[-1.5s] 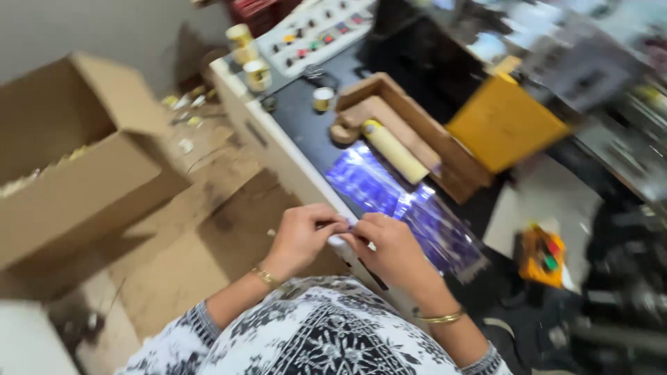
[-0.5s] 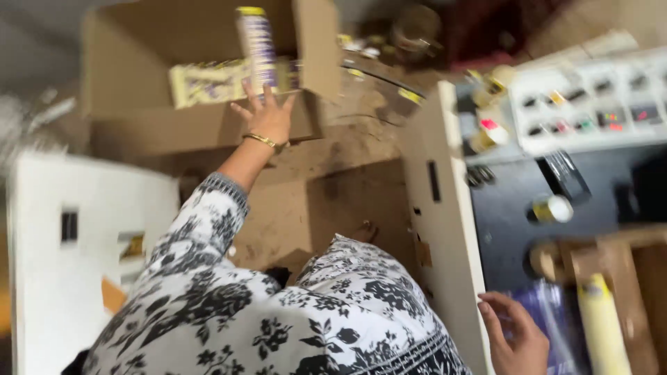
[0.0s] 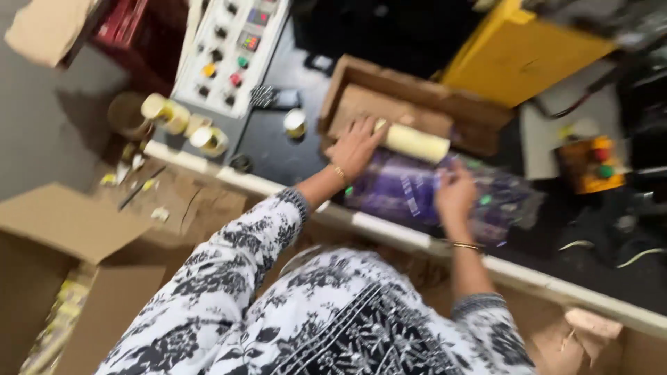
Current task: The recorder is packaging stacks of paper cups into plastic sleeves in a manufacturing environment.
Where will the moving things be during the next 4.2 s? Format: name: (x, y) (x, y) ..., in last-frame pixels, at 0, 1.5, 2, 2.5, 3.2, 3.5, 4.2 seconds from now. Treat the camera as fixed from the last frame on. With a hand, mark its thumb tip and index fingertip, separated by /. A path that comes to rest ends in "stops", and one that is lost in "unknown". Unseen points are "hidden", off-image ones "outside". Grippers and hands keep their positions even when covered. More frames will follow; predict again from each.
stack of yellow paper cups: (410, 141) (343, 104) (343, 104) (343, 104) (359, 108) (361, 112) (371, 114)
long stack of yellow paper cups: hidden outside outside outside (447, 141) (441, 133) hidden
left hand: (373, 144)/(389, 126) outside unknown

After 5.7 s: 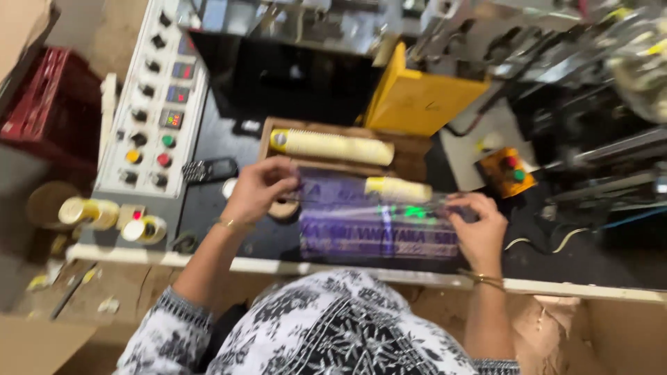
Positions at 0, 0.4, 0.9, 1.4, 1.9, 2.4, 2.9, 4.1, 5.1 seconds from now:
clear plastic sleeve with purple print: (370, 198) (379, 187) (386, 210) (414, 254) (470, 335) (460, 359) outside (449, 278) (403, 190)
left hand: (295, 182)/(297, 175) (277, 155)/(282, 152) (304, 170)/(302, 174) (341, 228)/(326, 229) (472, 334)/(450, 330) (462, 337)/(443, 335) (475, 346)/(480, 338) (440, 301)/(442, 277) (275, 135)/(279, 125)
right hand: (450, 212)/(453, 205) (480, 211)/(473, 209) (485, 236)/(475, 240) (514, 270)/(545, 265) (492, 331)/(486, 322) (473, 340)/(468, 335) (482, 345)/(484, 335) (452, 259)/(449, 250) (395, 169)/(390, 169)

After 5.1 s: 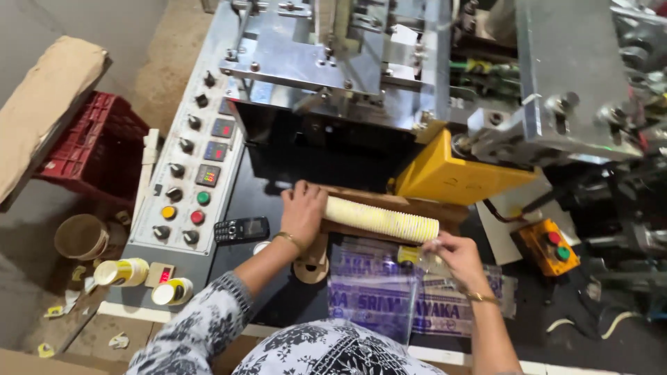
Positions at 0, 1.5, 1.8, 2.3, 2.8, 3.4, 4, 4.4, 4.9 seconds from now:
stack of yellow paper cups: (370, 218) outside outside outside outside outside outside outside outside
clear plastic sleeve with purple print: (438, 269) outside outside (542, 363) outside outside outside outside outside
left hand: (317, 206)/(321, 196) outside/(560, 370) outside/(541, 360) outside outside outside outside outside outside
right hand: (430, 246)/(424, 245) outside outside outside outside outside outside outside outside

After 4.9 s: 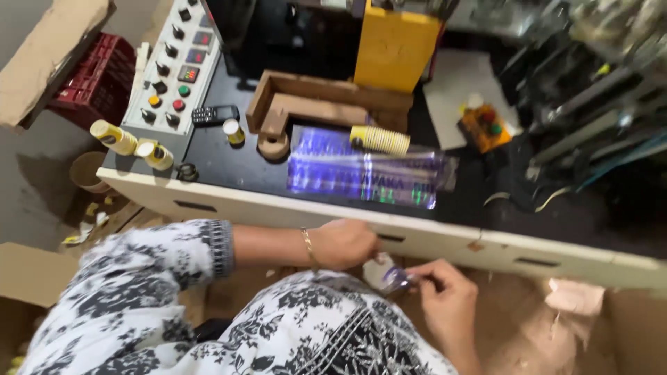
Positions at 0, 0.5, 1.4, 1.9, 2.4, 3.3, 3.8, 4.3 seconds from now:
stack of yellow paper cups: (381, 272) (367, 264) (411, 263) (353, 227) (258, 223) hidden hidden hidden
short stack of yellow paper cups: (379, 141) (379, 141) (379, 141) (379, 141) (379, 141) (379, 141) (358, 123) (320, 67)
clear plastic sleeve with purple print: (391, 276) (367, 262) (411, 263) (353, 227) (258, 223) hidden hidden hidden
left hand: (376, 252)/(378, 257) (376, 245)/(377, 252) (397, 255)/(403, 253) (355, 222)/(355, 218) (258, 222)/(264, 212) (328, 153)/(338, 138) (338, 132)/(351, 114) (258, 118)/(247, 93)
right hand: (424, 277)/(412, 271) (386, 254)/(379, 248) (411, 267)/(418, 264) (361, 236)/(370, 238) (263, 222)/(263, 226) (375, 208)/(383, 191) (378, 148)/(383, 149) (307, 138)/(325, 120)

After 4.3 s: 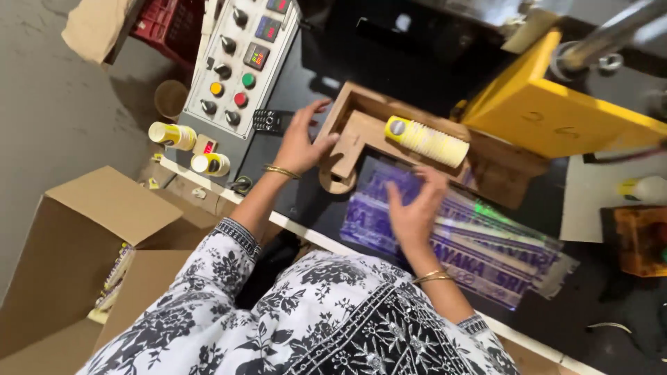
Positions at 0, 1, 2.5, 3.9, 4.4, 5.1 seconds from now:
short stack of yellow paper cups: hidden hidden outside (486, 142) (474, 134) (487, 139)
pile of purple printed plastic sleeves: (453, 237) (453, 237) (453, 237) (453, 237) (453, 237) (451, 215)
wooden cup measuring tray: (422, 148) (440, 147) (488, 157) stops
left hand: (332, 139)/(325, 104) (374, 148)/(363, 99) unknown
right hand: (388, 184)/(418, 169) (353, 191)/(392, 156) (524, 327)/(547, 307) (487, 313)/(502, 289) (474, 319)/(488, 292) (460, 271)/(479, 249)

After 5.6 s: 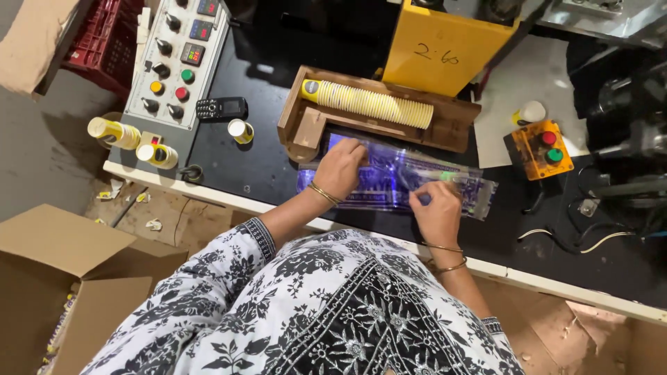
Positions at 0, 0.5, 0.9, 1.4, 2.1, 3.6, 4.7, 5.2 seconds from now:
clear plastic sleeve with purple print: (396, 167) (394, 155) (393, 144) (394, 128) (376, 139) (361, 176) (411, 351) (408, 366)
left hand: (359, 161)/(362, 158) (388, 138)/(390, 126) (328, 123)/(335, 119) (309, 80)/(313, 78) (299, 84)/(308, 76) (251, 114)/(256, 129) (409, 319)/(393, 314) (407, 344)/(423, 339)
right hand: (412, 194)/(420, 195) (408, 157)/(419, 142) (483, 150)/(480, 145) (495, 154)/(494, 148) (403, 184)/(418, 155) (510, 223)/(482, 231) (428, 338)/(432, 330) (429, 346)/(430, 344)

